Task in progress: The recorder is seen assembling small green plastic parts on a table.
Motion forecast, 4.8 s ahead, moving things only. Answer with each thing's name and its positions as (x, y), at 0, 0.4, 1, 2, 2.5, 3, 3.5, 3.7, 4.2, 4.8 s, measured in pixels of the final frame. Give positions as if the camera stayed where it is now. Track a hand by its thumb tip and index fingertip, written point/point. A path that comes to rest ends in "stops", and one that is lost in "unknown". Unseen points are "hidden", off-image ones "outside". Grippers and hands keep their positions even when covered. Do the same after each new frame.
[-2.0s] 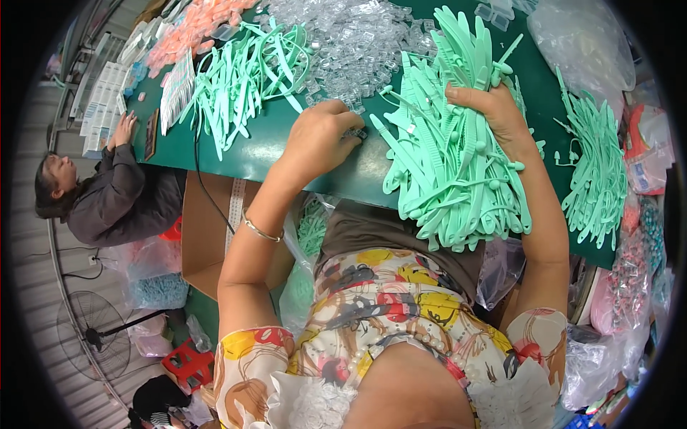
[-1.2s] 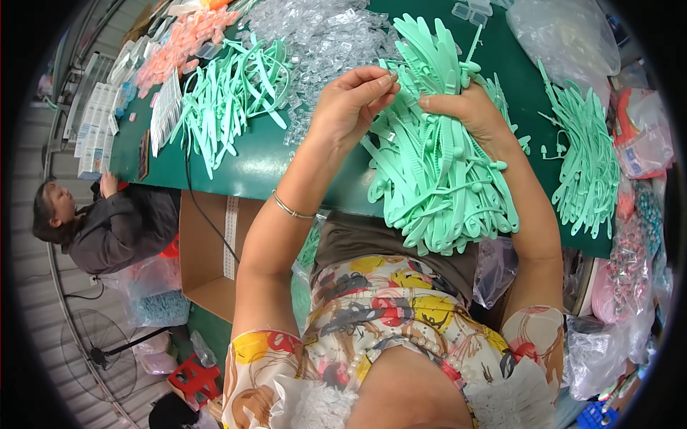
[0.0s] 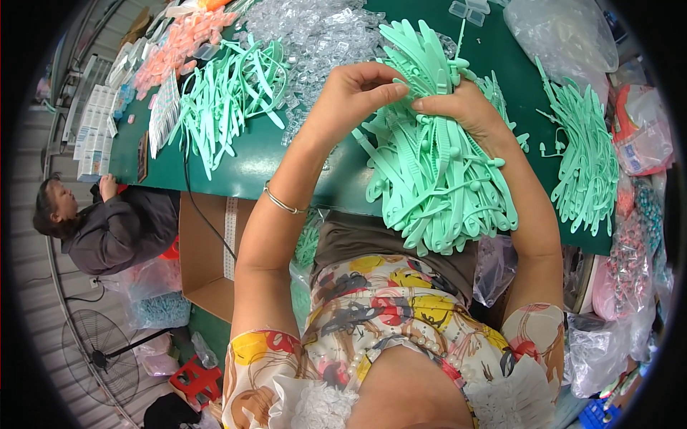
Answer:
left hand: (401, 92)/(402, 83) (394, 93)/(387, 102) (397, 77)/(398, 90) (423, 90)/(418, 93) (406, 90)/(405, 94) (329, 153)/(326, 143) (334, 143)/(339, 135) (337, 143)/(337, 135) (345, 156)/(349, 148) (333, 162)/(336, 152)

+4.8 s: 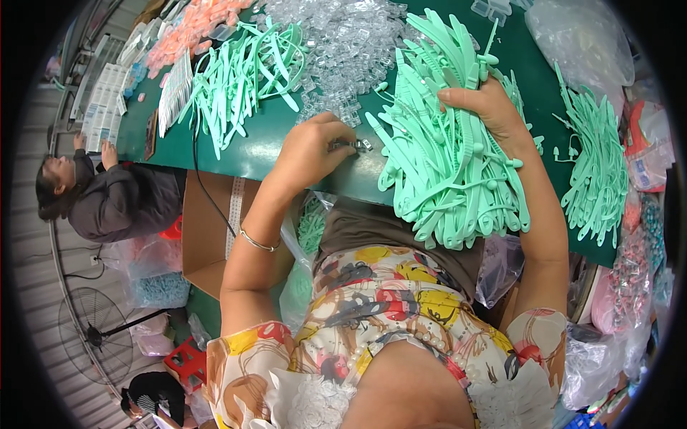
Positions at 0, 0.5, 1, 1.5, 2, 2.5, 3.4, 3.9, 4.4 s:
small clear plastic buckle: (362, 146) (400, 90) (418, 85) (420, 89) (425, 92) (419, 87) (421, 87) hidden hidden
left hand: (346, 148)/(350, 138) (398, 94)/(399, 91) (411, 79)/(418, 85) (415, 81)/(421, 90) (421, 86)/(426, 94) (416, 85)/(421, 89) (416, 88)/(421, 94) (420, 92)/(415, 107) (420, 82)/(420, 100)

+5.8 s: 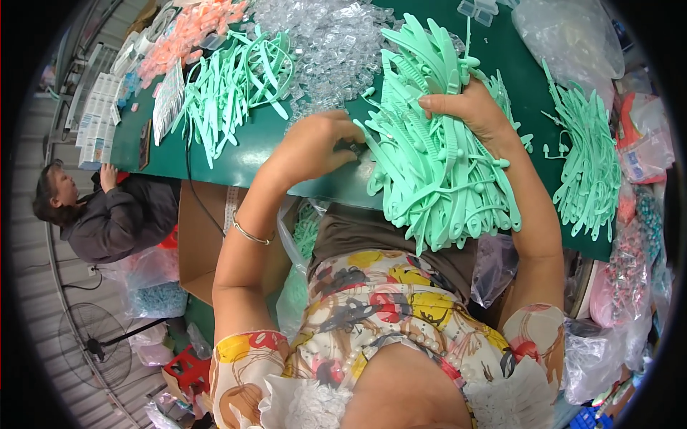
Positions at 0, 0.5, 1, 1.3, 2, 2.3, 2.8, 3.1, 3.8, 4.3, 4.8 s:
small clear plastic buckle: hidden (386, 102) (401, 93) (405, 95) (413, 96) (413, 93) (401, 87) (412, 95) hidden hidden hidden
left hand: (352, 151)/(359, 137) (381, 96)/(390, 96) (394, 85)/(405, 85) (400, 87)/(412, 91) (410, 88)/(414, 97) (408, 89)/(413, 97) (399, 81)/(405, 91) (411, 92)/(413, 99) (414, 93)/(413, 107) (395, 83)/(394, 95) (324, 152)/(329, 139)

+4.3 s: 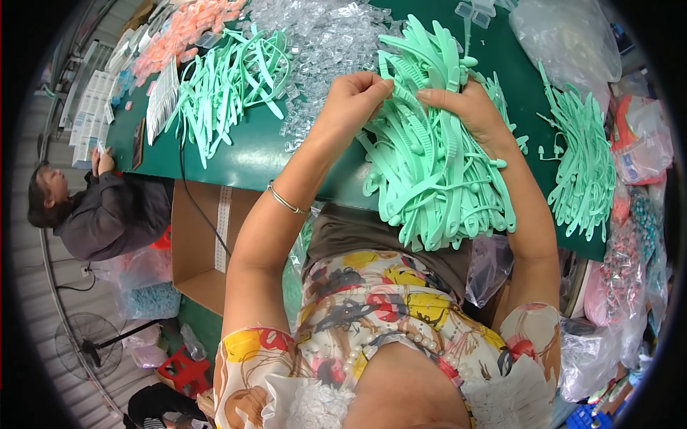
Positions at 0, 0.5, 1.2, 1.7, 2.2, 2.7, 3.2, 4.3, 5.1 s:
small clear plastic buckle: hidden hidden (340, 144) (368, 66) (373, 64) (377, 62) (376, 64) hidden hidden
left hand: (391, 84)/(389, 96) (319, 153)/(324, 140) (332, 149)/(332, 139) (367, 73)/(360, 64) (371, 68)/(363, 61) (378, 68)/(374, 57) (370, 61)/(373, 68) (420, 87)/(416, 96) (371, 63)/(364, 64)

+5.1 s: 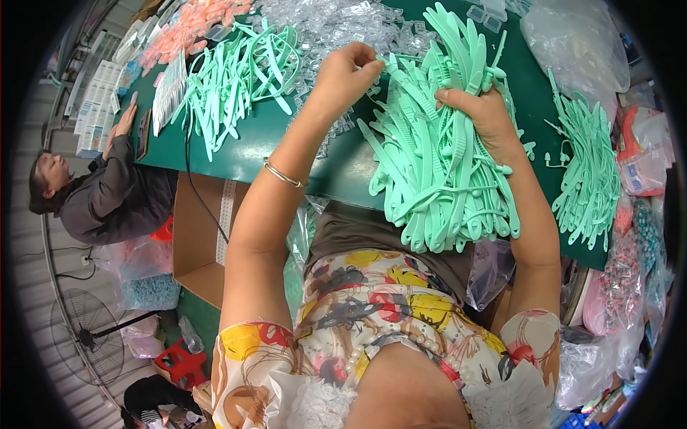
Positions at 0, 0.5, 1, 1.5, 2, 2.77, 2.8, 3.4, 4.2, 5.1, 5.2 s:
bundle of mint green plastic straps: (445, 147) (444, 147) (445, 147) (445, 148) (446, 149) (443, 151) (443, 151) (442, 152) (443, 152) (419, 132) (419, 133)
small clear plastic buckle: hidden (351, 124) (382, 93) (398, 73) (400, 70) (405, 77) (404, 77) (409, 87) hidden hidden hidden
left hand: (382, 63)/(375, 64) (344, 126)/(346, 118) (374, 92)/(376, 86) (388, 72)/(394, 68) (391, 68)/(397, 65) (399, 71)/(404, 75) (398, 71)/(403, 75) (404, 83)/(406, 92) (416, 90)/(414, 103) (358, 65)/(351, 71) (341, 93)/(354, 90)
right hand: (443, 92)/(441, 81) (441, 96)/(439, 85) (439, 95)/(440, 92) (436, 97)/(437, 89) (435, 102)/(429, 82) (431, 105)/(424, 82) (431, 106)/(424, 82) (426, 109)/(424, 90) (428, 106)/(423, 89) (385, 62)/(386, 57) unknown

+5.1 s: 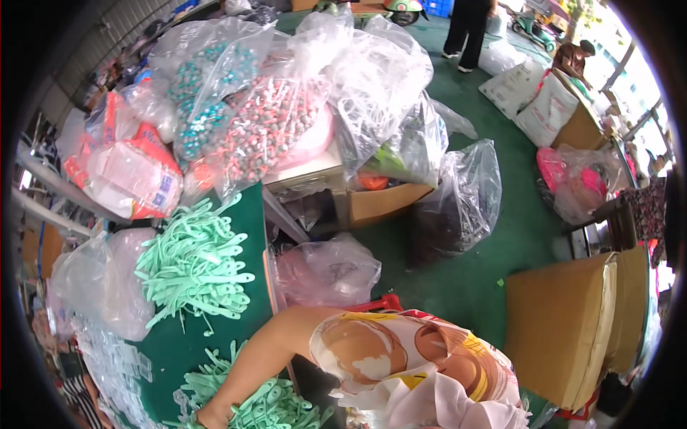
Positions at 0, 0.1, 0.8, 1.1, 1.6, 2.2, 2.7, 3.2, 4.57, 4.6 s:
bundle of mint green plastic straps: (255, 405) (256, 405) (261, 405) (261, 408) (261, 405) (265, 403) (264, 407) (249, 428) stops

